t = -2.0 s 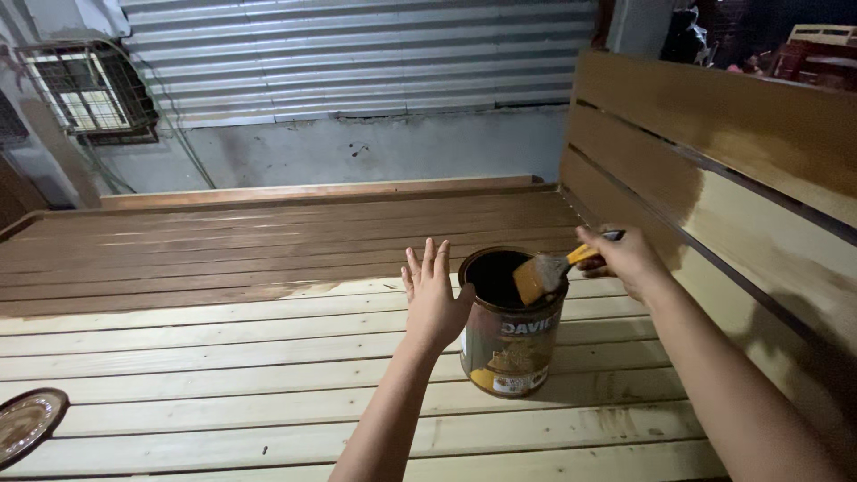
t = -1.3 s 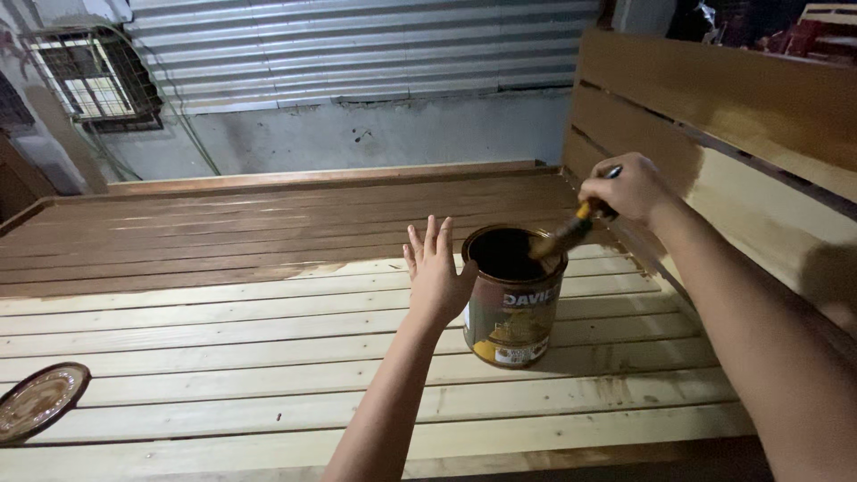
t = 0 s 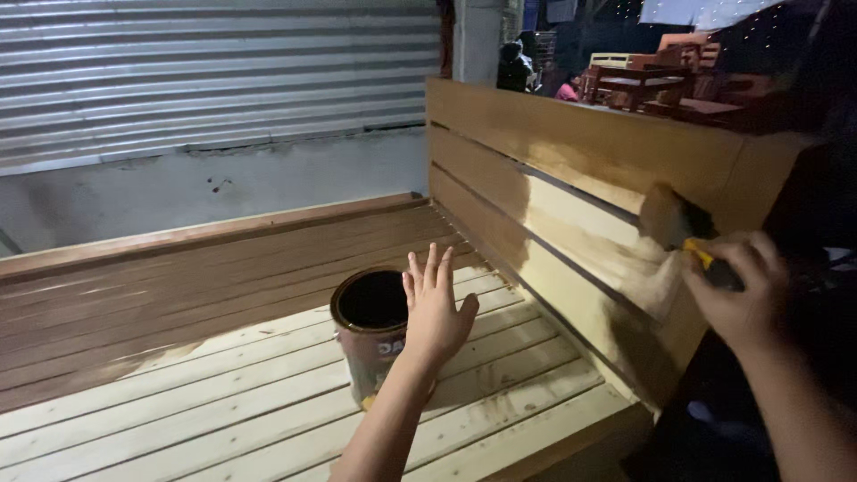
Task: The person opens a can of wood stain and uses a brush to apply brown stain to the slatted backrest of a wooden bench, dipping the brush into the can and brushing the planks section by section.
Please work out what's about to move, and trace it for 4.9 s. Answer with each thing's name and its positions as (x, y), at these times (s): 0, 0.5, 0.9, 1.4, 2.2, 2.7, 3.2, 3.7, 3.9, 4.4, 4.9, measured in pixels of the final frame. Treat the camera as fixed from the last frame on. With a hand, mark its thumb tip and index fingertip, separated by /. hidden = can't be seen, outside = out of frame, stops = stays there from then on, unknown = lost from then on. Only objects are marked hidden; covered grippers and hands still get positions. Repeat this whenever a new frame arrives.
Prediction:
paintbrush with yellow and black handle: (688, 241) (563, 187) (530, 168) (624, 213) (671, 229) (676, 224) (635, 203) (533, 162) (536, 159) (634, 218) (746, 270)
left hand: (473, 299)/(447, 249) (424, 277)/(398, 228) (405, 266)/(379, 221) (459, 287)/(432, 232) (483, 309)/(458, 251) (488, 306)/(462, 248) (463, 288)/(436, 234) (414, 265)/(389, 218) (412, 266)/(385, 221) (463, 284)/(435, 229) (492, 311)/(467, 246)
right hand: (684, 257)/(707, 253) (554, 211)/(563, 202) (518, 196)/(527, 181) (618, 234)/(626, 225) (663, 267)/(676, 246) (666, 265)/(679, 243) (623, 232)/(631, 224) (521, 190)/(528, 180) (522, 190)/(531, 181) (628, 242)/(638, 231) (737, 288)/(753, 279)

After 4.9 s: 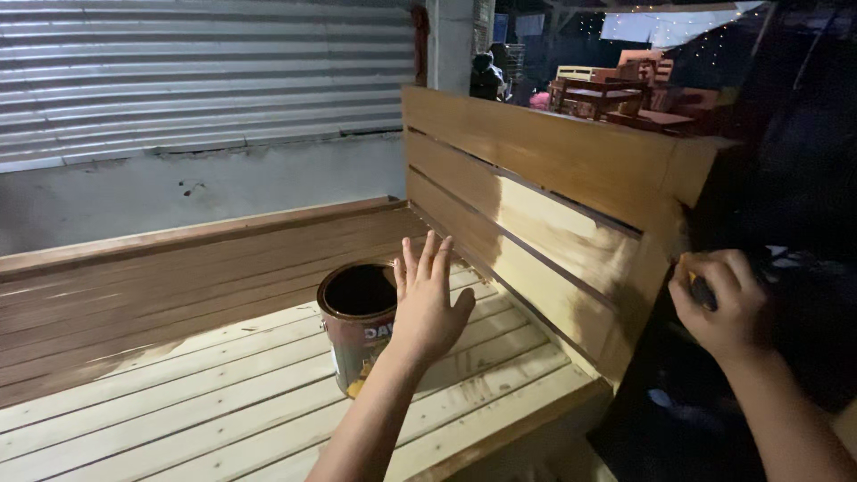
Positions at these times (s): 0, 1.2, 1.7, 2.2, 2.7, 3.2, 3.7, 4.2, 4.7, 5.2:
paintbrush with yellow and black handle: (684, 254) (518, 165) (526, 171) (536, 185) (495, 168) (524, 176) (477, 146) (512, 160) (604, 200) (710, 250)
left hand: (469, 296)/(446, 238) (395, 260)/(370, 219) (384, 264)/(361, 222) (396, 265)/(373, 224) (372, 263)/(349, 220) (377, 261)/(353, 221) (352, 259)/(329, 216) (368, 263)/(341, 221) (423, 276)/(397, 227) (454, 296)/(432, 240)
right hand: (678, 270)/(690, 262) (510, 185)/(515, 180) (515, 191)/(524, 183) (531, 207)/(538, 200) (488, 189)/(496, 183) (519, 189)/(527, 188) (468, 164)/(476, 158) (506, 173)/(511, 170) (602, 214)/(609, 214) (707, 259)/(721, 260)

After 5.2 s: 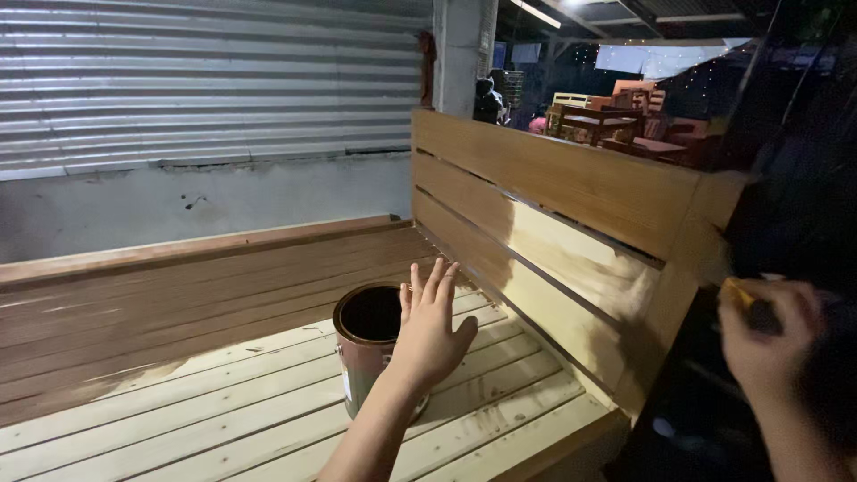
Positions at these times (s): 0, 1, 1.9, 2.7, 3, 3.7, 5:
paintbrush with yellow and black handle: (730, 281) (707, 249) (653, 223) (579, 197) (521, 184) (532, 197) (645, 237)
left hand: (474, 322)/(452, 264) (493, 307)/(475, 259) (492, 307)/(474, 260) (445, 274)/(427, 233) (421, 267)/(404, 228) (428, 274)/(410, 228) (492, 299)/(476, 249)
right hand: (727, 291)/(742, 292) (735, 297)/(739, 272) (662, 272)/(663, 238) (584, 233)/(585, 224) (524, 207)/(528, 192) (538, 226)/(535, 214) (646, 279)/(654, 262)

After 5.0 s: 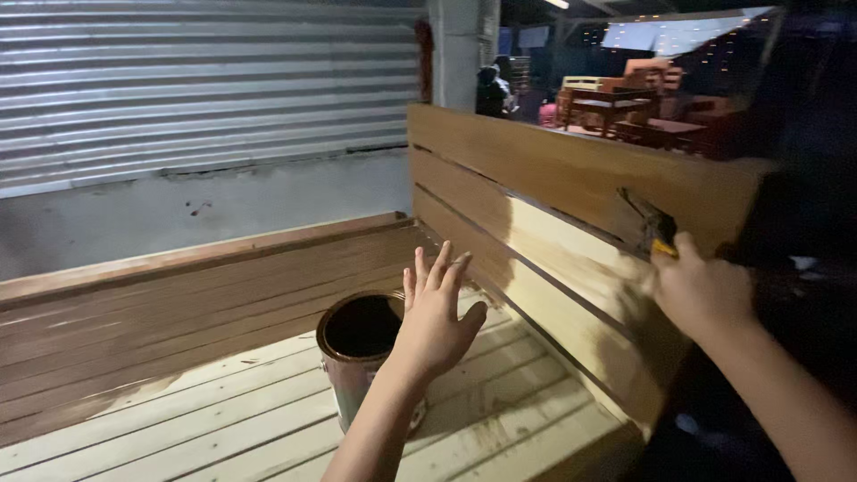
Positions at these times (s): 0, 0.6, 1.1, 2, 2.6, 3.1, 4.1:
paintbrush with yellow and black handle: (653, 232) (503, 184) (469, 166) (578, 218) (749, 273) (629, 216) (501, 164)
left hand: (483, 308)/(465, 255) (379, 272)/(364, 231) (354, 262)/(339, 223) (443, 285)/(426, 231) (524, 320)/(508, 254) (473, 295)/(457, 240) (398, 259)/(384, 212)
right hand: (655, 278)/(664, 259) (508, 212)/(509, 211) (472, 195)/(472, 189) (583, 242)/(601, 232) (778, 326)/(794, 316) (633, 246)/(641, 232) (511, 191)/(511, 189)

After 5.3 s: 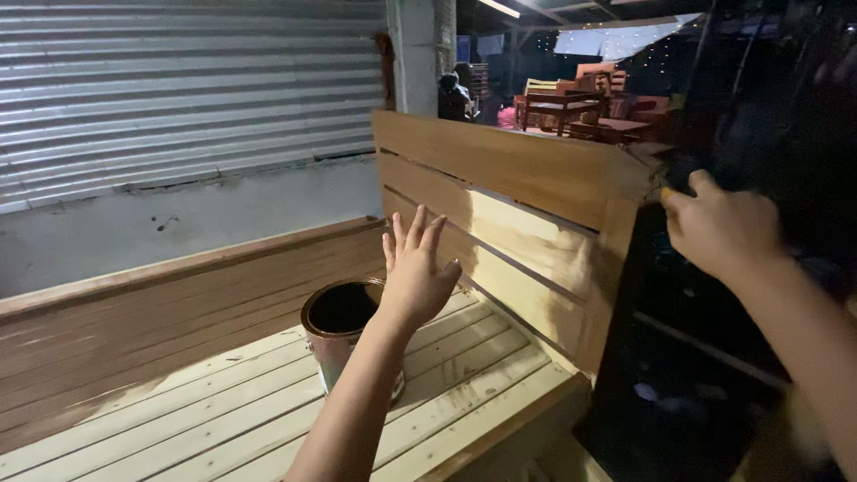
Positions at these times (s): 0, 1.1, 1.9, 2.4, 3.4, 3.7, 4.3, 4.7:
paintbrush with yellow and black handle: (659, 185) (458, 139) (517, 150) (612, 187) (624, 238) (624, 266) (615, 341) (657, 222)
left hand: (456, 267)/(440, 217) (378, 227)/(364, 191) (416, 246)/(404, 200) (427, 275)/(413, 229) (427, 283)/(413, 239) (438, 299)/(425, 256) (453, 335)/(441, 291) (453, 327)/(439, 281)
right hand: (673, 217)/(674, 205) (464, 166)/(465, 163) (524, 181)/(522, 178) (618, 228)/(627, 215) (631, 296)/(641, 265) (638, 318)/(650, 296) (626, 387)/(628, 365) (668, 281)/(672, 258)

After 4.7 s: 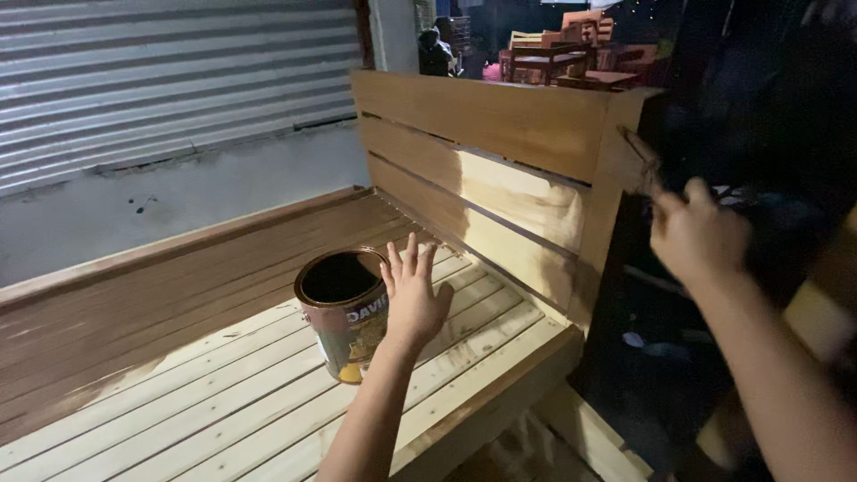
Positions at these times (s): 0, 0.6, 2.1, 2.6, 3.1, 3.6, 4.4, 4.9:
paintbrush with yellow and black handle: (648, 171) (603, 264) (593, 324) (639, 213) (520, 211) (367, 258) (361, 259) (398, 259)
left hand: (448, 289)/(431, 245) (463, 301)/(444, 257) (491, 321)/(474, 280) (473, 306)/(453, 265) (397, 317)/(366, 279) (330, 336)/(277, 305) (339, 333)/(286, 299) (374, 313)/(311, 287)
right hand: (658, 231)/(662, 207) (630, 298)/(628, 271) (626, 371)/(615, 343) (670, 254)/(679, 235) (549, 233)/(544, 218) (370, 248)/(378, 250) (366, 231)/(372, 233) (416, 228)/(422, 231)

